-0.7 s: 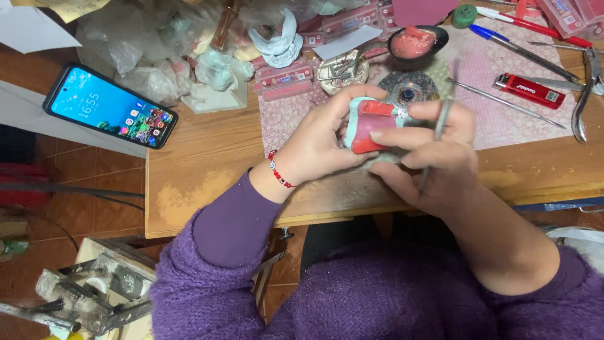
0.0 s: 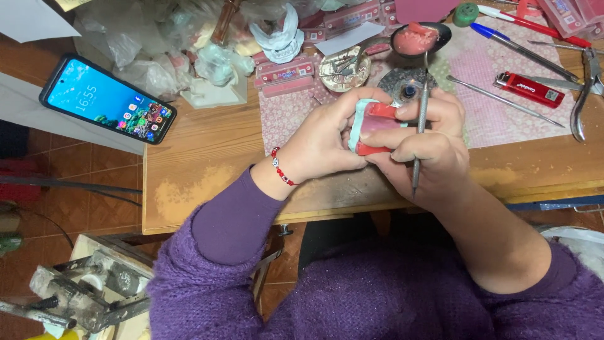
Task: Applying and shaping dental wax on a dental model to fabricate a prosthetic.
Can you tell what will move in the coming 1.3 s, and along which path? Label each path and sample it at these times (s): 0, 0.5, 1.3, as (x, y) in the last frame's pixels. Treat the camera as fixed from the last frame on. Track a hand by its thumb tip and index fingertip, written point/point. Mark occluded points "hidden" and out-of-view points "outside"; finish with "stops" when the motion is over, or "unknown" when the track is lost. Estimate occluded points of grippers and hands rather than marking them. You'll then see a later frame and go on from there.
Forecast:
teal dental model with red wax: (377, 127) (375, 129) (344, 93)
metal wax knife: (421, 121) (413, 125) (466, 105)
left hand: (372, 161)/(383, 101) (374, 165)/(383, 105) (361, 132)/(349, 61)
right hand: (364, 146)/(401, 153) (365, 149)/(395, 155) (465, 107)/(454, 87)

